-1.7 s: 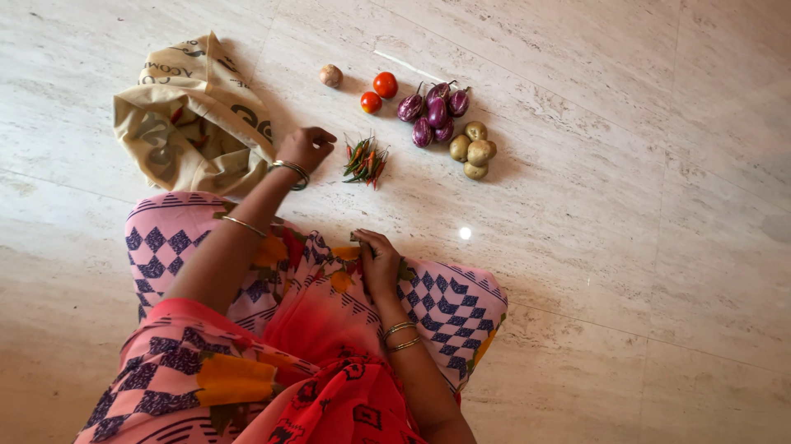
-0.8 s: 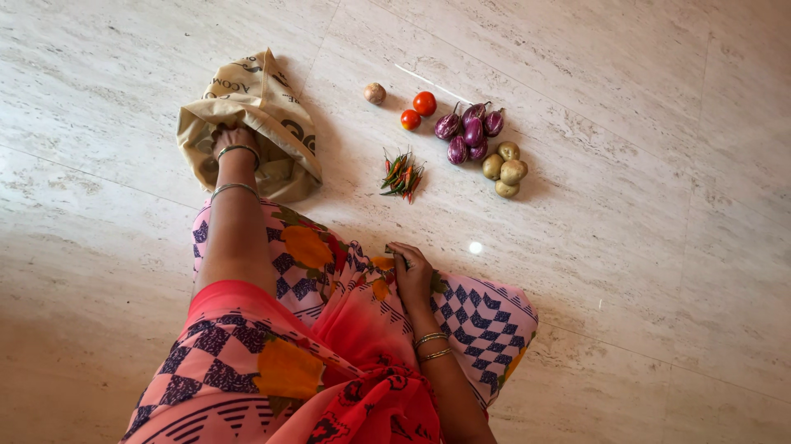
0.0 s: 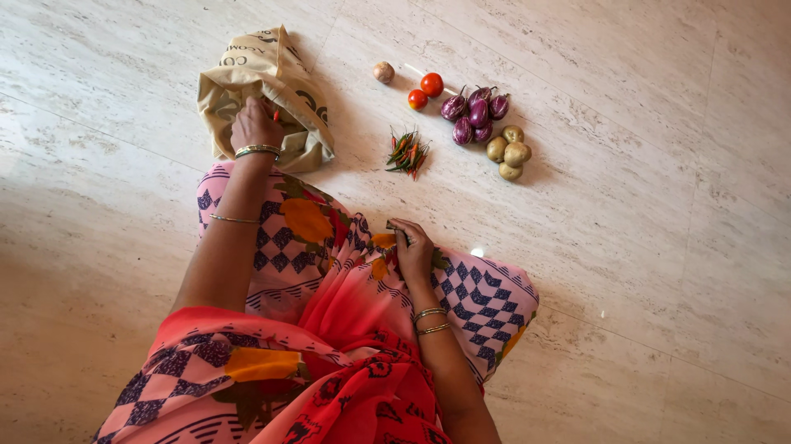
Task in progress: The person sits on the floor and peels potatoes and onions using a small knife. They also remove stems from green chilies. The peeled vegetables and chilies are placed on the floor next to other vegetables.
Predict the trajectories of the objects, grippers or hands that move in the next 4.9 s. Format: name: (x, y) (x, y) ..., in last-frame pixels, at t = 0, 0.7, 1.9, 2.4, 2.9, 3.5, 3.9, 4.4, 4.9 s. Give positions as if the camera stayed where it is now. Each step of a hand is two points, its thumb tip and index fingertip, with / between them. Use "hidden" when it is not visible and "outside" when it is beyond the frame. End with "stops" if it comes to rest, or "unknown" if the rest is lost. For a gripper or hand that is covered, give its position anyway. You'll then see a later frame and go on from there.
small knife: (397, 228) (411, 218) (408, 220) (400, 220) (394, 224) (394, 221) (398, 227) stops
red chili: (274, 116) (399, 215) (401, 213) (398, 207) (391, 194) (400, 142) hidden hidden hidden
left hand: (270, 115)/(263, 109) (395, 223)/(399, 211) (392, 224)/(401, 206) (389, 223)/(398, 204) (393, 194)/(388, 195) (391, 146)/(393, 142) (279, 125)/(267, 125) (283, 92)/(280, 84) (292, 100)/(271, 74)
right hand: (398, 230)/(393, 220) (413, 220)/(412, 207) (409, 221)/(409, 207) (400, 223)/(398, 209) (396, 226)/(392, 216) (395, 224)/(390, 212) (399, 229)/(395, 216) (397, 230)/(393, 219) (399, 229)/(399, 217)

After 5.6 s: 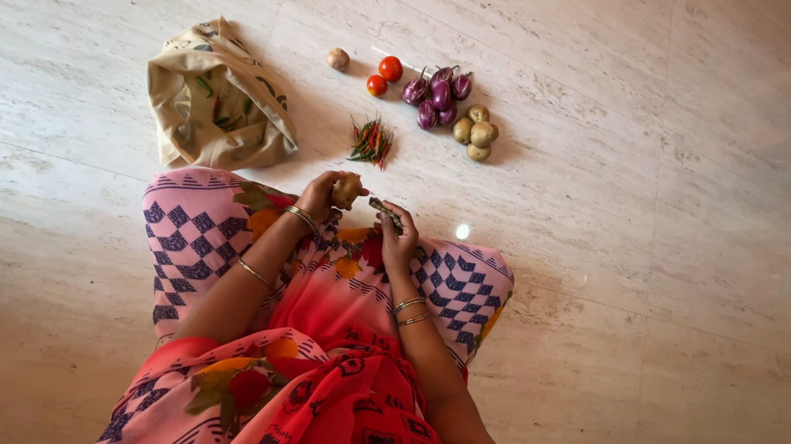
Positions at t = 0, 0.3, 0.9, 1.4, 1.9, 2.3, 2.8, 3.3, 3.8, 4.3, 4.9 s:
small knife: (383, 208) (378, 210) (352, 221) (374, 214) (346, 224) (377, 210) (362, 212) (369, 215) (360, 214) (374, 213) (359, 214)
brown potato: (347, 189) (361, 214) (351, 202) (356, 210) (354, 201) (360, 212) (358, 205) (359, 211) (355, 203) (359, 213) (355, 201)
left hand: (339, 172)/(357, 179) (358, 194)/(367, 201) (343, 181)/(358, 191) (349, 188)/(360, 202) (343, 179)/(361, 191) (357, 195)/(365, 216) (349, 184)/(358, 209) (356, 190)/(353, 220) (343, 182)/(354, 211) (359, 195)/(368, 203) (348, 180)/(354, 207)
right hand: (384, 214)/(383, 204) (381, 212)/(378, 201) (356, 228)/(350, 216) (377, 217)/(373, 204) (352, 232)/(343, 218) (379, 215)/(377, 203) (365, 223)/(357, 209) (371, 220)/(365, 209) (364, 224)/(357, 210) (377, 219)/(372, 206) (360, 223)/(353, 211)

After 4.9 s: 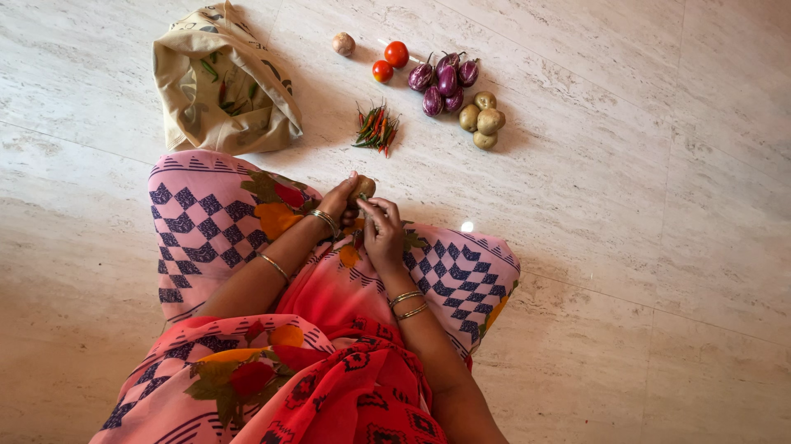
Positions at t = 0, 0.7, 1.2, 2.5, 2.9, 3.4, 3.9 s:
small knife: (366, 202) (390, 199) (368, 206) (388, 200) (368, 201) (379, 204) (389, 200)
brown potato: (362, 190) (374, 205) (364, 186) (370, 204) (364, 190) (366, 193) (372, 206)
left hand: (356, 168)/(361, 196) (375, 189)/(378, 200) (357, 173)/(365, 197) (374, 190)/(375, 193) (358, 171)/(369, 191) (361, 174)/(369, 197) (369, 185)/(379, 207)
right hand: (367, 212)/(360, 199) (392, 203)/(387, 191) (368, 212)/(361, 203) (389, 205)/(385, 195) (370, 210)/(364, 199) (380, 208)/(374, 198) (390, 205)/(386, 191)

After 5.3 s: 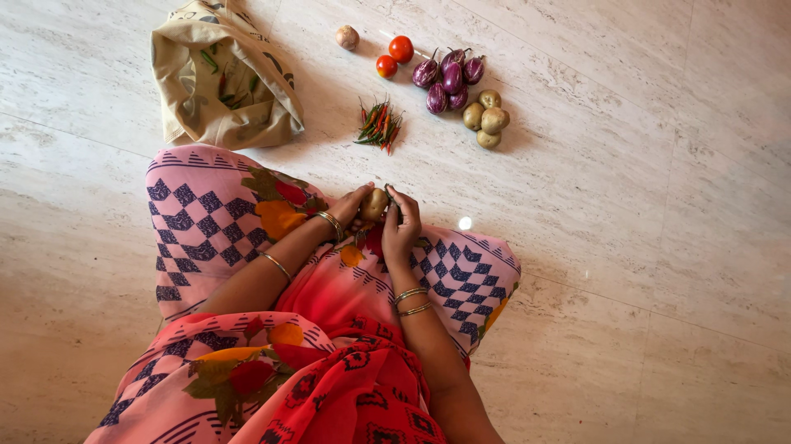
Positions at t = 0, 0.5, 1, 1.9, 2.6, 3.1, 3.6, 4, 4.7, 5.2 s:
small knife: (392, 197) (360, 206) (385, 198) (376, 211) (373, 200) (386, 202) (488, 183) hidden hidden (504, 193)
brown potato: (374, 203) (360, 186) (370, 202) (362, 190) (363, 193) (372, 200) (484, 165) (525, 162) (518, 147) (505, 148)
left hand: (370, 181)/(377, 201) (350, 166)/(367, 186) (368, 178)/(379, 198) (353, 170)/(369, 197) (356, 169)/(358, 204) (365, 177)/(371, 212) (383, 207)/(382, 197) (379, 209)/(376, 203) (374, 209)/(372, 209) (370, 199)/(371, 197)
right hand: (392, 204)/(390, 189) (367, 217)/(355, 204) (390, 205)/(383, 191) (379, 210)/(372, 205) (376, 207)/(371, 196) (378, 204)/(385, 189) (470, 174)/(487, 165) (520, 166)/(528, 169) (504, 164)/(510, 160) (509, 185)/(516, 178)

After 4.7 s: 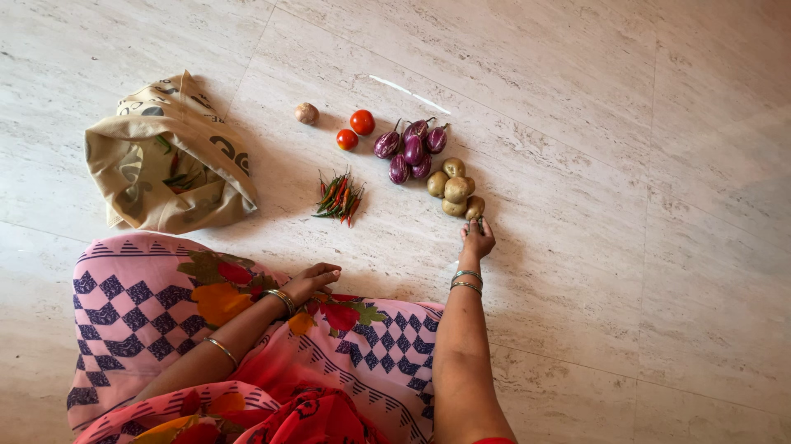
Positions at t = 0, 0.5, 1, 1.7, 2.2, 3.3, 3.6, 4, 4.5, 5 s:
small knife: hidden (474, 247) (410, 260) (338, 279) (337, 267) (327, 273) (325, 274) (336, 269) (322, 275) (325, 274)
red chili: (174, 164) (174, 164) hidden hidden hidden (328, 257) stops
left hand: (337, 272)/(338, 270) (332, 263)/(336, 258) (184, 159)/(175, 170) (189, 159)/(187, 155) (268, 217)/(270, 210) (323, 269)/(330, 250) stops
right hand: (473, 216)/(479, 211) (478, 239)/(484, 231) (407, 260)/(409, 249) (335, 277)/(332, 263) (333, 269)/(333, 256) (326, 276)/(324, 262) (325, 276)/(321, 262) (334, 273)/(334, 256) (323, 280)/(319, 264) (327, 277)/(325, 260)

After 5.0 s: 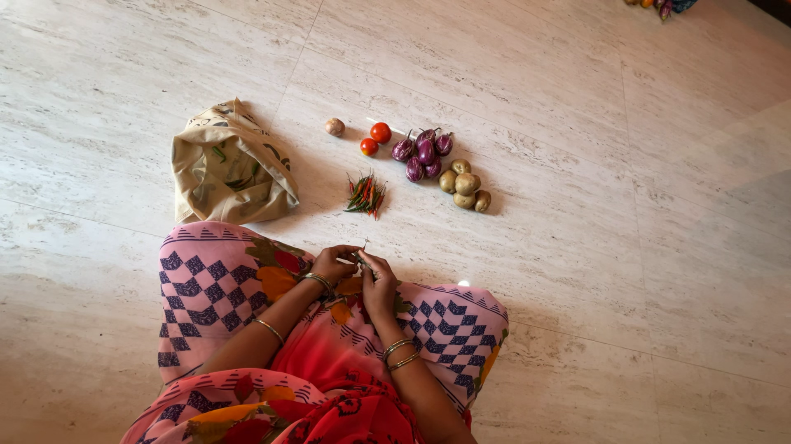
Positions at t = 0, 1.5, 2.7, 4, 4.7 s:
green chili: hidden hidden hidden (264, 187) (351, 252)
left hand: (357, 269)/(360, 251) (344, 252)/(352, 246) (346, 236)/(348, 231) (263, 194)/(263, 189) (351, 257)/(352, 248)

